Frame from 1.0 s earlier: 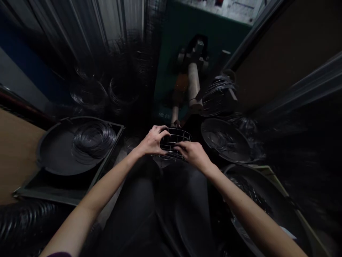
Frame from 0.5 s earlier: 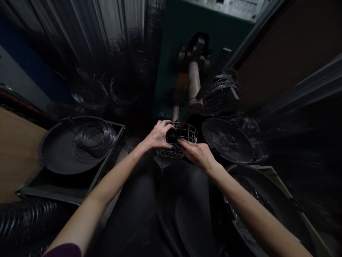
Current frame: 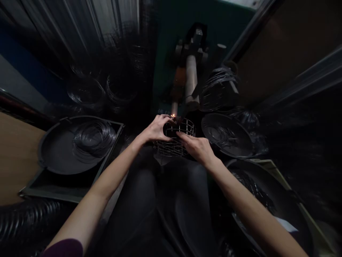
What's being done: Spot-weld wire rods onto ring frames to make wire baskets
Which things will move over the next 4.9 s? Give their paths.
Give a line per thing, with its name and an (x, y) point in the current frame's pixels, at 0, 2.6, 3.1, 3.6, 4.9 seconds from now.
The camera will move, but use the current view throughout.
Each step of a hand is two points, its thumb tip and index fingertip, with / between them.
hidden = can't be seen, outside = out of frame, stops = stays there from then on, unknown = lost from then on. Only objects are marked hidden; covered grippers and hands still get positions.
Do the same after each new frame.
round wire basket: (174, 137) outside outside hidden hidden
round wire grid basket frame: hidden hidden hidden (163, 186) (170, 180)
left hand: (171, 140)/(174, 124) outside outside (116, 203)/(115, 185) (151, 156)/(158, 148)

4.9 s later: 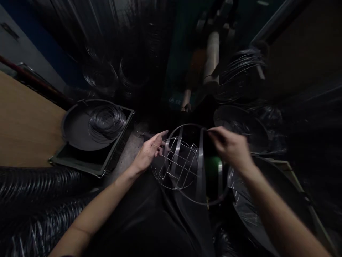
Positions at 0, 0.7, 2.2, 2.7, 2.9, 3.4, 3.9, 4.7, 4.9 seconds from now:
round wire grid basket frame: (175, 163) (178, 163) (182, 166) (182, 166) (182, 166) (178, 164) (175, 167) (186, 164) (182, 163)
large wire ring: (199, 164) (177, 162) hidden hidden hidden hidden hidden hidden hidden
small wire ring: hidden hidden hidden (105, 121) (87, 122) (178, 160) hidden hidden hidden
left hand: (161, 136)/(168, 131) (165, 151)/(162, 140) (116, 131)/(113, 129) (100, 123)/(97, 124) (78, 120)/(78, 117) (167, 135)/(170, 135) (172, 140)/(176, 136) (170, 141)/(174, 138) (168, 138)/(172, 136)
right hand: (213, 134)/(209, 133) (191, 161)/(200, 147) unknown

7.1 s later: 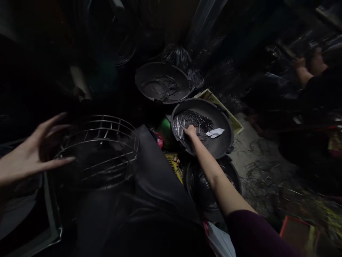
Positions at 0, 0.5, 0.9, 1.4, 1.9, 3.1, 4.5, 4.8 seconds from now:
round wire grid basket frame: hidden (112, 152) (110, 155) (109, 153) (91, 141) (80, 119) (73, 112) (79, 110)
short wire rods: hidden hidden hidden (148, 154) (94, 146) (77, 118) (80, 101) hidden
right hand: (184, 128)/(187, 128) (185, 136)/(186, 134) unknown

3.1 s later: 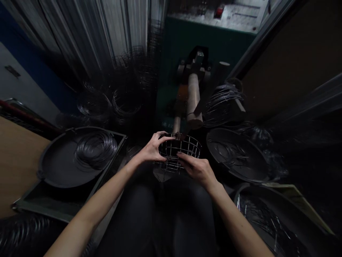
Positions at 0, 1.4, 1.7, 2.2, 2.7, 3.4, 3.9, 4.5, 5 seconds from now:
round wire grid basket frame: (179, 152) (175, 144) (174, 143) (169, 159) (176, 161) (177, 158) (175, 152) (175, 142) (175, 139)
short wire rods: (180, 152) (187, 142) hidden hidden hidden hidden hidden hidden hidden
left hand: (167, 160)/(173, 139) (170, 143)/(172, 126) (163, 148)/(158, 124) (158, 168)/(154, 139) (168, 169)/(173, 151) (173, 161)/(174, 143) (174, 152)/(174, 134) (165, 148)/(163, 122) (162, 151)/(154, 126)
right hand: (181, 161)/(176, 154) (186, 138)/(188, 142) (218, 169)/(206, 166) (197, 198)/(194, 186) (179, 173)/(173, 164) (180, 161)/(176, 154) (188, 151)/(186, 151) (223, 176)/(222, 172) (238, 221)/(242, 225)

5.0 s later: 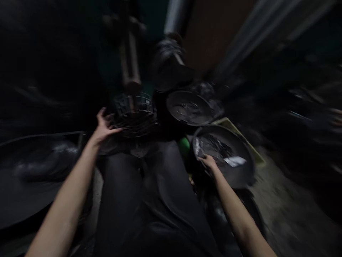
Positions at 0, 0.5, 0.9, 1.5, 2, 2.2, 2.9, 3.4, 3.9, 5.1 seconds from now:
round wire grid basket frame: (134, 116) (134, 116) (131, 134) (144, 141) (140, 133) (140, 131) (137, 130) (134, 125) (132, 119) (138, 135)
short wire rods: hidden hidden (204, 148) (149, 143) (141, 134) (140, 133) (137, 124) (143, 117) hidden hidden
left hand: (123, 131)/(106, 110) (123, 135)/(105, 111) (122, 151)/(100, 124) (139, 153)/(138, 134) (134, 145)/(132, 125) (134, 145)/(132, 125) (132, 136)/(129, 117) (131, 126)/(126, 108) (122, 135)/(106, 111) (130, 147)/(131, 128)
right hand: (198, 155)/(201, 157) (198, 146)/(198, 147) (204, 145)/(206, 147) (148, 145)/(148, 145) (146, 139)/(139, 137) (145, 139)/(140, 137) (143, 130)/(138, 127) (144, 118)/(144, 119) (174, 142)/(169, 146) (144, 143)/(138, 138)

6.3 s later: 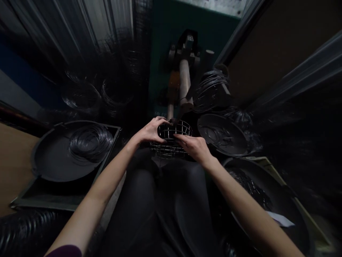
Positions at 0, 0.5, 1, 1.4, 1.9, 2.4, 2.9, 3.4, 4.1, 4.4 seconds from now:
round wire grid basket frame: (172, 138) (171, 134) (169, 129) (170, 128) (168, 130) (167, 123) (168, 122) (171, 137) (174, 143) (174, 139)
short wire rods: hidden hidden hidden hidden hidden hidden (227, 175) (246, 186) (174, 146) (174, 140)
left hand: (164, 142)/(170, 125) (165, 133)/(170, 118) (165, 128)/(168, 113) (165, 127)/(168, 112) (165, 130)/(169, 106) (155, 139)/(149, 115) (155, 139)/(150, 113) (156, 145)/(147, 121) (167, 152)/(171, 136) (168, 146)/(171, 131)
right hand: (178, 141)/(174, 136) (181, 130)/(181, 130) (179, 123)/(179, 124) (200, 132)/(201, 127) unknown

